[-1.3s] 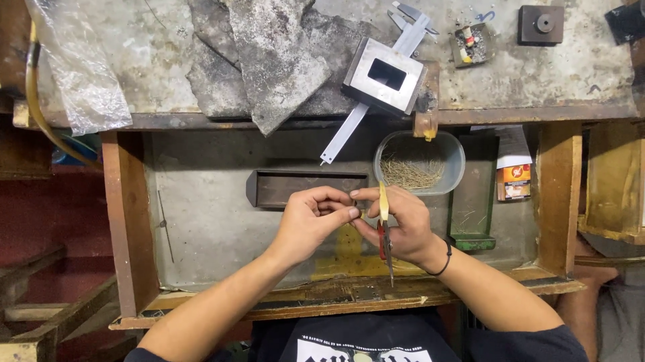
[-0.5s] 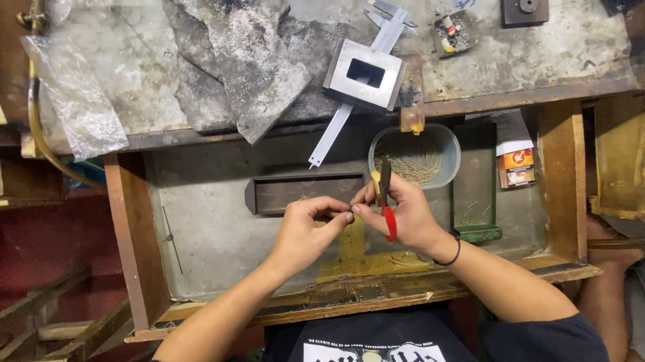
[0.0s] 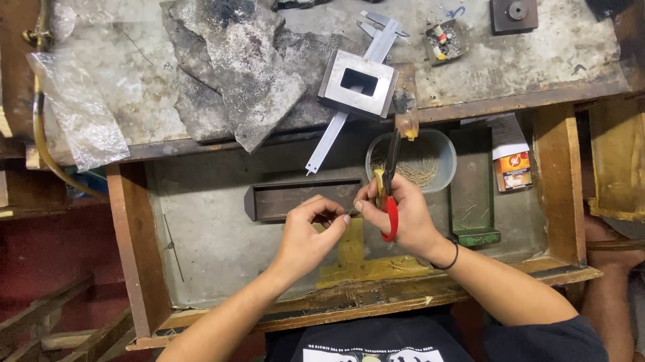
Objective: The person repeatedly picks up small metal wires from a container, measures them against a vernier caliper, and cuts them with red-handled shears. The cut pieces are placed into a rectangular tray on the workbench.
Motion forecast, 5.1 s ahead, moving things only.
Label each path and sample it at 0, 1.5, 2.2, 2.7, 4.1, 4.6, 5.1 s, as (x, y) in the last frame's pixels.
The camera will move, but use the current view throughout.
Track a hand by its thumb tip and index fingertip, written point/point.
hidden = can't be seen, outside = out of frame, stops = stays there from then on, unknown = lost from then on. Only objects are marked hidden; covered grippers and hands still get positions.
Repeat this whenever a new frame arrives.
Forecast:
red and yellow handled shears: (388, 187) (379, 190) (374, 192) (362, 201) (370, 196) (376, 196) (380, 190)
small bunch of thin metal wires: (352, 213) (349, 213) (347, 212) (327, 203) (327, 202) (351, 218) (353, 216)
left hand: (346, 217)/(345, 215) (349, 219)/(349, 214) (343, 214)/(343, 211) (328, 205)/(328, 205) (327, 205)/(325, 205) (352, 224)/(351, 221) (350, 220)/(346, 219)
right hand: (353, 205)/(367, 198) (352, 209)/(363, 202) (352, 212)/(360, 202) (365, 223)/(380, 214) (367, 218)/(378, 207) (356, 218)/(365, 209) (357, 212)/(367, 204)

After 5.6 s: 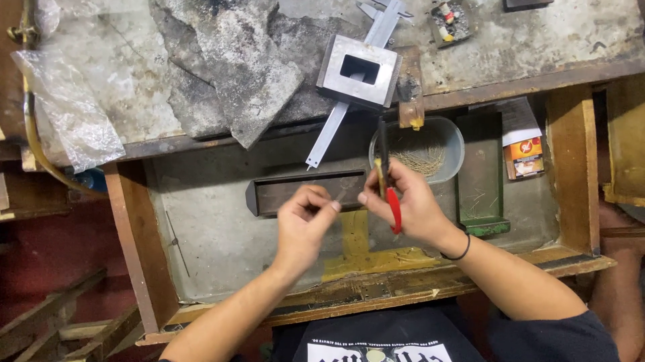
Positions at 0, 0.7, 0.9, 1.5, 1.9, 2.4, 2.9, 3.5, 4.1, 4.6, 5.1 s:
red and yellow handled shears: (386, 179) (394, 169) (394, 170) (382, 176) (382, 187) (384, 202) (371, 200) (367, 198) (365, 197) (362, 211) (360, 222)
small bunch of thin metal wires: (340, 198) (309, 175) (309, 175) (309, 173) (309, 172) (311, 173) (312, 174) (311, 173) (310, 174) (309, 188) (310, 200)
left hand: (338, 204)/(333, 209) (308, 181)/(303, 186) (308, 181)/(303, 186) (309, 179)/(304, 184) (309, 178)/(305, 183) (311, 179)/(307, 183) (311, 179)/(307, 183) (313, 178)/(309, 182) (312, 179)/(308, 183) (310, 193)/(304, 198) (311, 203)/(303, 211)
right hand: (360, 199)/(367, 185) (366, 190)/(375, 179) (368, 190)/(375, 179) (363, 198)/(368, 181) (381, 212)/(394, 193) (379, 226)/(389, 216) (366, 224)/(377, 216) (359, 219)/(370, 214) (355, 218)/(372, 213) (355, 231)/(373, 226) (356, 242)/(373, 237)

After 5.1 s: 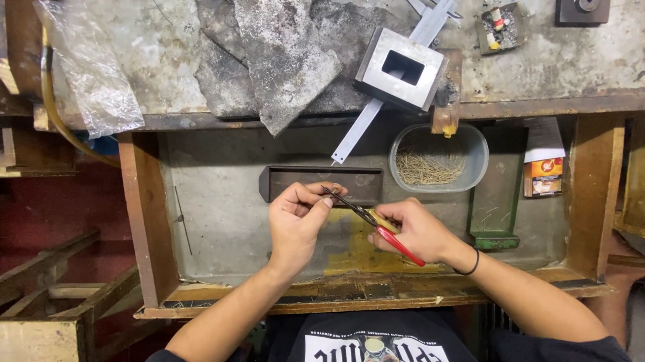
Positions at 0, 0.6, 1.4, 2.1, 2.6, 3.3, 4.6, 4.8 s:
red and yellow handled shears: (375, 222) (371, 225) (369, 221) (414, 293) (415, 284) (549, 186) (553, 176) (550, 177)
left hand: (331, 199)/(322, 206) (328, 205)/(322, 210) (328, 225)/(326, 226) (458, 214)/(466, 209) (476, 221)/(501, 220) (420, 163)/(424, 164) (435, 164)/(440, 159) (441, 166)/(446, 161)
right hand: (369, 242)/(387, 239) (370, 245)/(388, 243) (366, 239)/(387, 241) (418, 293)/(443, 287) (433, 281)/(456, 278) (514, 183)/(512, 193) (514, 174)/(510, 184) (512, 174)/(508, 184)

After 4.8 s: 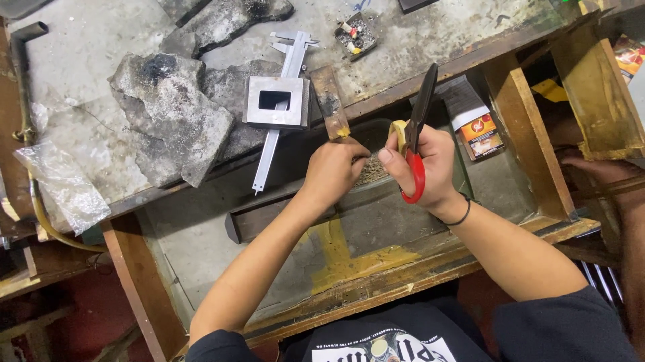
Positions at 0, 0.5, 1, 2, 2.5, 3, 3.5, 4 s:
red and yellow handled shears: (412, 139) (393, 145) (343, 187) (320, 201) (317, 205) (320, 190) (355, 145) (312, 230)
small bunch of thin metal wires: hidden (365, 154) (322, 200) (309, 220) (308, 216) (291, 202) (292, 203) (299, 207)
left hand: (362, 159)/(368, 154) (365, 157)/(371, 152) (325, 204)/(330, 198) (311, 222)/(320, 218) (305, 216)/(313, 210) (286, 202)/(291, 193) (288, 203)/(295, 193) (299, 209)/(297, 193)
right hand: (379, 148)/(385, 157) (366, 151)/(384, 152) (321, 200)/(338, 189) (303, 214)/(306, 204) (307, 215)/(313, 202) (297, 214)/(305, 201) (380, 171)/(381, 151) (300, 224)/(310, 217)

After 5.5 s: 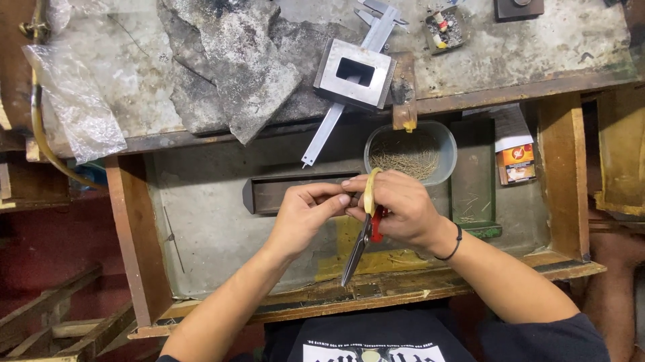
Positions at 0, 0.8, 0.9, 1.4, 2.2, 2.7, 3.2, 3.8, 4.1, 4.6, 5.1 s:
red and yellow handled shears: (366, 225) (361, 222) (372, 212) (376, 191) (387, 174) (388, 172) (385, 184) (398, 170) (392, 170) stops
small bunch of thin metal wires: (350, 196) (349, 197) (344, 194) (352, 203) (355, 196) (353, 196) (354, 195) (306, 177) (306, 172) stops
left hand: (348, 195)/(352, 186) (346, 200)/(346, 191) (342, 198)/(344, 188) (347, 206)/(355, 200) (352, 201)/(351, 198) (351, 199)/(348, 198) (353, 199)/(352, 195) (306, 183)/(302, 187) (305, 179)/(302, 184) (308, 175)/(306, 179) (307, 174)/(305, 178)
right hand: (347, 210)/(358, 209) (343, 207)/(355, 206) (349, 208)/(362, 201) (354, 199)/(363, 191) (357, 193)/(366, 184) (357, 192)/(368, 182) (357, 191)/(369, 185) (368, 176)/(380, 171) (366, 179)/(376, 174) stops

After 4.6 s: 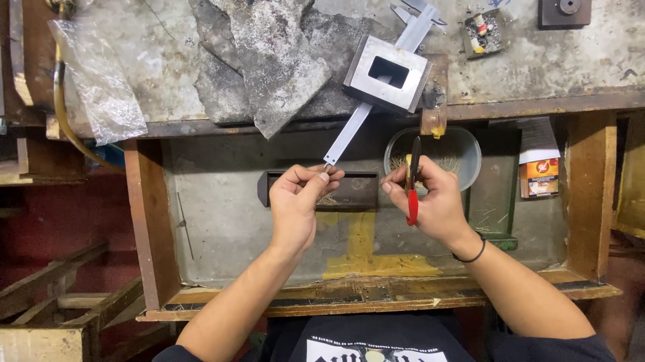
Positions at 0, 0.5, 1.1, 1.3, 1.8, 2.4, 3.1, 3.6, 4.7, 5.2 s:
red and yellow handled shears: (412, 181) (412, 180) (412, 182) (413, 182) (412, 182) (400, 190) (390, 207) (388, 207) (385, 206) (394, 194)
small bunch of thin metal wires: (328, 170) (328, 168) (327, 168) (328, 168) (328, 168) (328, 167) (330, 168) (330, 168) (330, 173) (356, 220)
left hand: (327, 175)/(325, 179) (327, 173)/(325, 177) (328, 173)/(327, 175) (328, 173)/(326, 176) (328, 172)/(327, 175) (327, 173)/(327, 174) (330, 172)/(329, 174) (330, 172)/(330, 174) (331, 177)/(331, 179) (353, 227)/(351, 227)
right hand: (386, 185)/(397, 181) (385, 187)/(395, 181) (385, 187)/(394, 182) (384, 187)/(395, 182) (383, 186)/(394, 182) (380, 208)/(388, 196) (382, 229)/(398, 226) (381, 229)/(395, 226) (379, 229)/(400, 225) (361, 223)/(374, 207)

